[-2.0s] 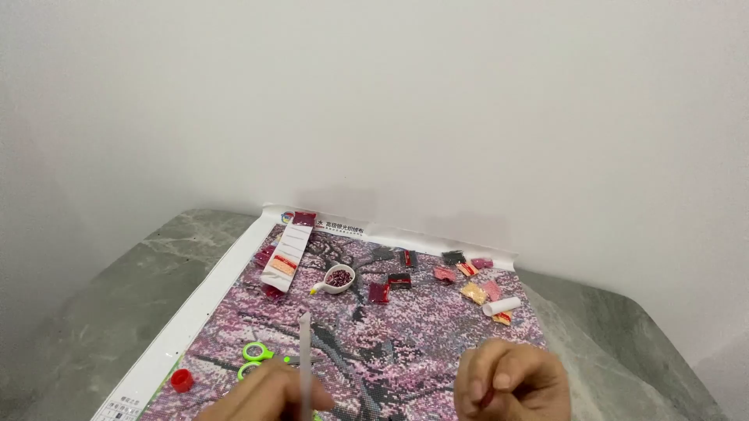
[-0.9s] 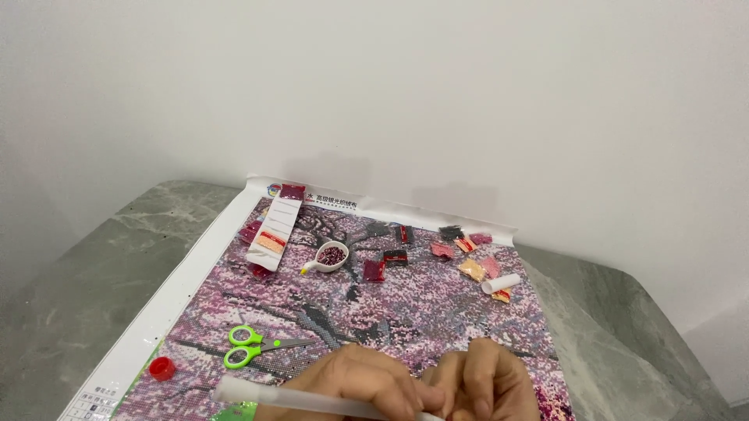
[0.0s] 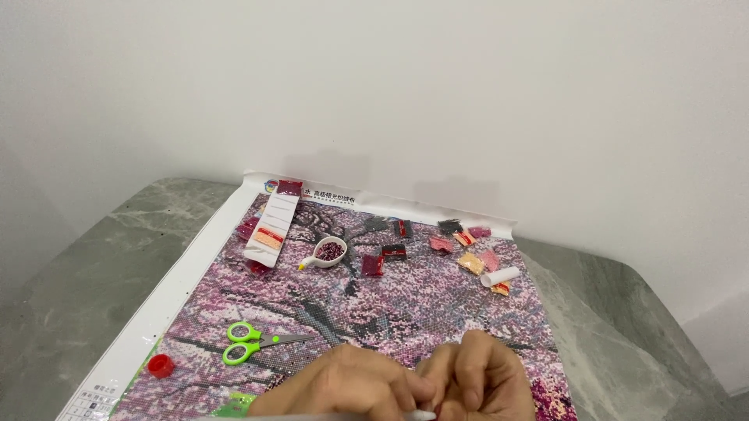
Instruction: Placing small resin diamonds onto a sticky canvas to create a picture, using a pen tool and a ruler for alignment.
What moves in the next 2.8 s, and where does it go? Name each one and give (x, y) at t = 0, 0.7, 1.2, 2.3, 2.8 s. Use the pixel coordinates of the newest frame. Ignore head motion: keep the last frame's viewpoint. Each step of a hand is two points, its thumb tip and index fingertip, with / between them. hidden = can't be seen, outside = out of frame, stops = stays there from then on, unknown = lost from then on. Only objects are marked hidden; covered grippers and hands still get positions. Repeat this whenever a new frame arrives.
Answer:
translucent white diamond pen: (339, 418) (320, 419) (313, 418) (346, 415) (392, 404)
small red wax square: hidden hidden (441, 399) (435, 380) (443, 402)
left hand: (403, 414)/outside (401, 368)/outside outside (398, 406)/outside outside
right hand: (444, 405)/(470, 398) (430, 398)/(463, 392) (438, 393)/(468, 387) (439, 381)/(463, 379) (448, 401)/(460, 383)

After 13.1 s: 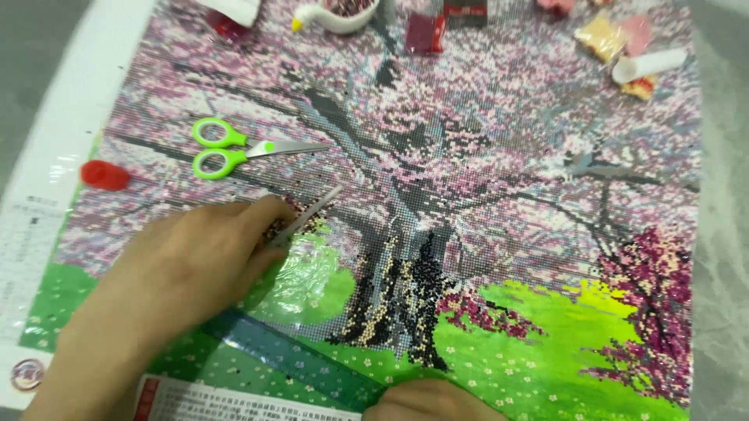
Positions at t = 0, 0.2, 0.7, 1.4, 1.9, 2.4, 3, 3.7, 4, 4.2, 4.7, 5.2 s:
translucent white diamond pen: (298, 222) (279, 261) (279, 261) (279, 261) (279, 261) (279, 261) (279, 261) (264, 266) (277, 260) (277, 277) (276, 383) outside
transparent blue ruler: (293, 360) (293, 360) (338, 395) (429, 286) (425, 277) (424, 276) (424, 257) stops
left hand: (280, 253)/(280, 224) (282, 325)/(283, 285) (261, 387)/(282, 349) (345, 283)/(357, 279) (349, 295)/(354, 296) (338, 295)/(351, 300) (347, 297)/(358, 294) (300, 262)/(275, 226) (306, 261)/(282, 242) (307, 243)/(289, 237) (353, 316)/(360, 292) (379, 369)/(381, 342)
right hand: outside outside outside (446, 312)/(431, 272) (437, 308)/(429, 268) (440, 311)/(426, 269) (467, 290)/(430, 253) (437, 312)/(422, 298) (412, 358)/(398, 346) (394, 365)/(384, 346) (399, 343)/(405, 313) (399, 366)/(413, 308)

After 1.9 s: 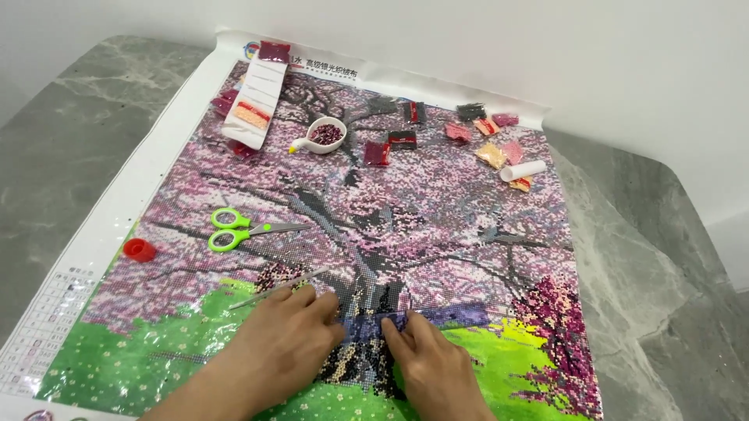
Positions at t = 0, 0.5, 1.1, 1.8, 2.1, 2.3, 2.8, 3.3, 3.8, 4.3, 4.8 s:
translucent white diamond pen: (275, 290) (275, 290) (275, 290) (271, 295) (275, 299) (279, 302) (295, 314) (325, 350) (328, 350) (323, 349) (283, 290)
left hand: (325, 339)/(329, 342) (316, 338)/(326, 346) (323, 339)/(332, 336) (288, 308)/(270, 282) (291, 313)/(272, 299) (292, 298)/(277, 295) (329, 325)/(333, 308) (347, 363)/(348, 346) (348, 367)/(351, 357) (345, 369)/(344, 355) (311, 304)/(311, 295)
right hand: (397, 353)/(388, 318) (400, 357)/(386, 321) (420, 336)/(388, 305) (392, 345)/(378, 328) (372, 373)/(362, 364) (360, 385)/(352, 367) (365, 372)/(368, 345) (365, 391)/(374, 339) (362, 395)/(369, 347) (365, 395)/(370, 349) (337, 420)/(340, 395)

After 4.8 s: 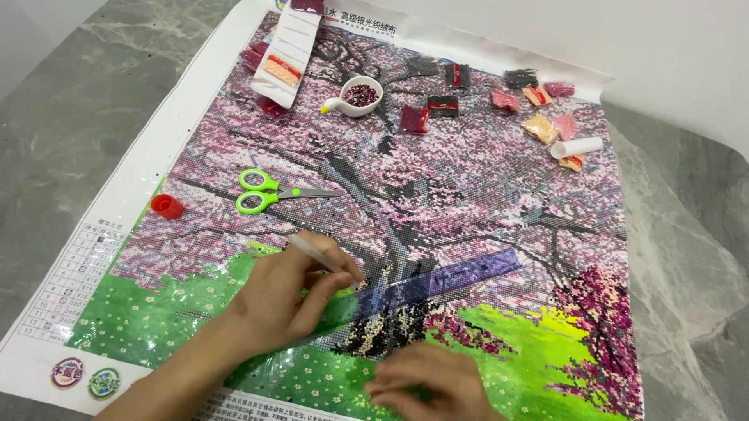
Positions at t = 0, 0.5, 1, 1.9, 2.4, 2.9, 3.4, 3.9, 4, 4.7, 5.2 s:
translucent white diamond pen: (323, 260) (351, 266) (348, 265) (351, 266) (351, 266) (339, 253) (353, 261) (352, 260) (352, 261) (356, 268) (356, 266)
left hand: (345, 277)/(344, 266) (359, 283)/(356, 279) (357, 276)/(357, 268) (358, 281)/(357, 279) (358, 280)/(357, 278) (356, 278)/(351, 265) (358, 282)/(352, 276) (358, 281)/(352, 277) (358, 281)/(352, 277) (360, 284)/(354, 284) (360, 284)/(354, 283)
right hand: (367, 399)/(372, 373) (372, 419)/(354, 401) (366, 418)/(356, 403) (366, 411)/(352, 398) stops

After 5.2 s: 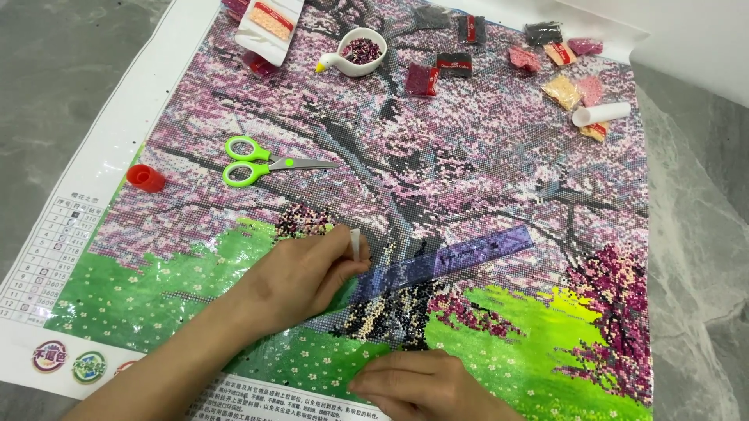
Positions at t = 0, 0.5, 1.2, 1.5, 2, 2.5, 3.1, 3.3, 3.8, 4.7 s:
translucent white diamond pen: (356, 246) (353, 243) (353, 240) (353, 240) (334, 234) (350, 288) (350, 295) (343, 284) (359, 277) (353, 262)
left hand: (360, 266)/(353, 265) (358, 263)/(352, 263) (357, 264)/(350, 261) (356, 264)/(349, 260) (356, 263)/(355, 251) (380, 313)/(372, 298) (381, 318)/(376, 308) (373, 308)/(367, 296) (376, 303)/(377, 291) (373, 287)/(366, 275)
right hand: (369, 403)/(352, 386) (368, 403)/(352, 386) (370, 400)/(353, 385) (369, 402)/(352, 386) (379, 374)/(365, 369) (392, 344)/(398, 327) (396, 339)/(396, 328) (416, 327)/(412, 317) (400, 352)/(389, 337) (389, 379)/(403, 371)

